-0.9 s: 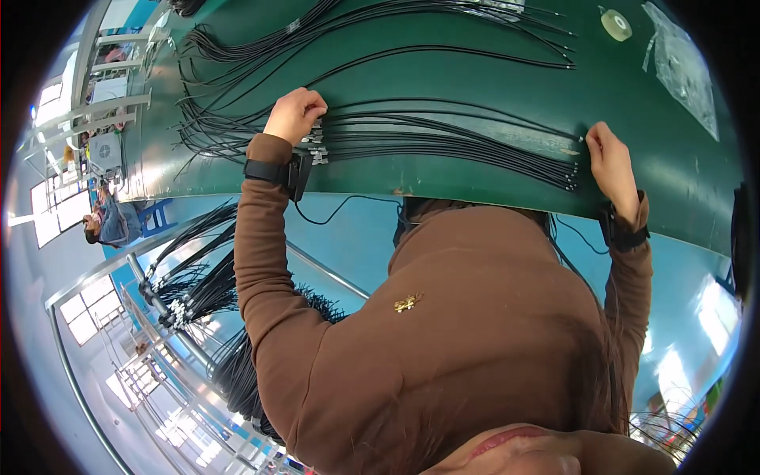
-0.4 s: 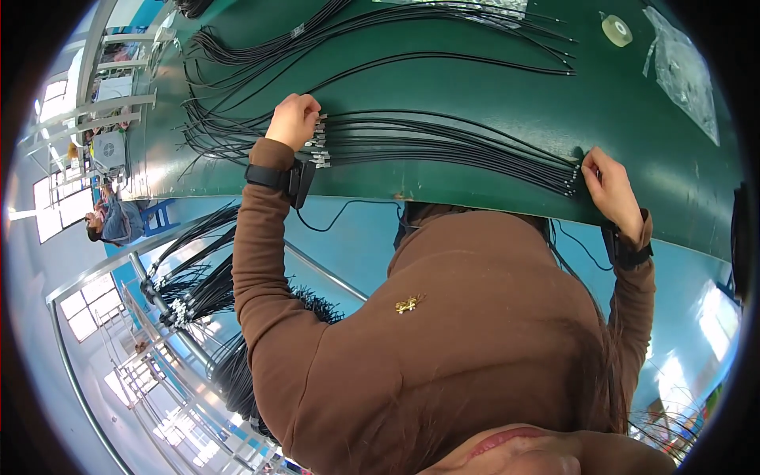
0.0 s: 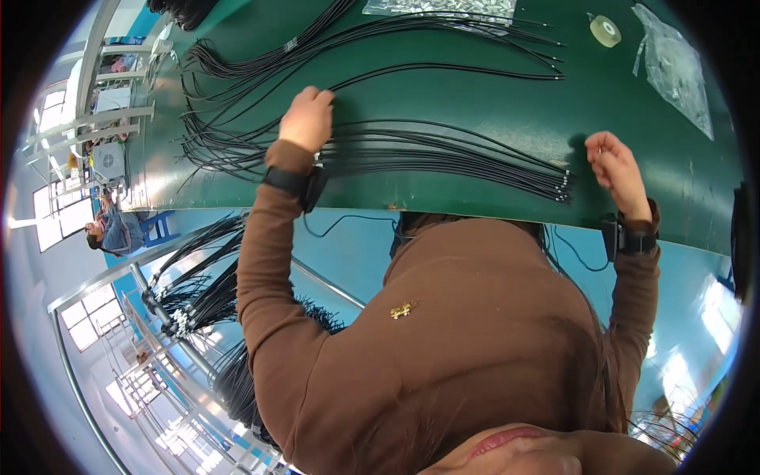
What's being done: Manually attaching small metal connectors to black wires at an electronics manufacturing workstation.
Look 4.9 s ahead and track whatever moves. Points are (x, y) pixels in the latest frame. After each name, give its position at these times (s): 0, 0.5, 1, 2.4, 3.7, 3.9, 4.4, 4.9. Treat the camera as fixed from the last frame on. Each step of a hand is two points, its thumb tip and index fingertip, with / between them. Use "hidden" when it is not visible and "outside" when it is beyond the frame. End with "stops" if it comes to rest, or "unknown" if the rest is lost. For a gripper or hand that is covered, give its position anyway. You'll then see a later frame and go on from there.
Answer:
black wire with metal tip: (356, 80) (405, 78) (418, 81) (438, 101) (444, 99) (442, 100) (428, 93) (398, 93)
small metal connector: (600, 151) (581, 122) (579, 111) (562, 114) (563, 119) (561, 119) (555, 118) (501, 109)
left hand: (326, 107)/(330, 97) (379, 101)/(380, 96) (529, 93)/(526, 85) (556, 118)/(555, 114) (554, 123)/(554, 116) (557, 123)/(557, 115) (555, 128)/(549, 119) (496, 110)/(493, 106)
right hand: (590, 155)/(588, 150) (585, 115)/(576, 114) (586, 107)/(581, 111) (568, 110)/(560, 119) (570, 122)/(567, 122) (566, 117)/(562, 120) (566, 118)/(565, 121) (571, 118)/(569, 121)

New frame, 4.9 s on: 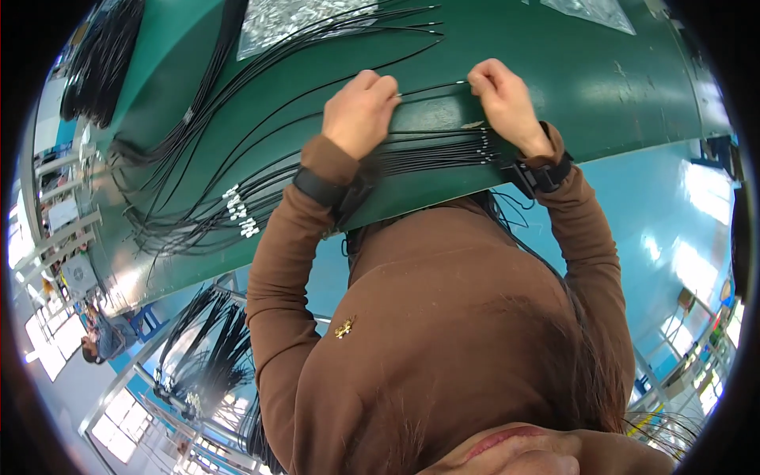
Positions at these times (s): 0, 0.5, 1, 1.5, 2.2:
black wire with metal tip: (291, 123) (270, 159) hidden hidden hidden
black wire with metal tip: (291, 101) (291, 101) (311, 88) (344, 71) (340, 88)
small metal connector: (399, 96) (240, 187) hidden hidden hidden
small metal connector: hidden hidden (486, 50) (480, 56) (466, 63)
left hand: (394, 99)/(389, 97) (236, 179)/(233, 177) (406, 74)/(404, 64) (424, 61)/(418, 59) (442, 72)/(436, 70)
right hand: (474, 76)/(475, 80) (504, 93)/(508, 97) (516, 35)/(501, 30) (500, 34)/(491, 32) (501, 32)/(486, 35)

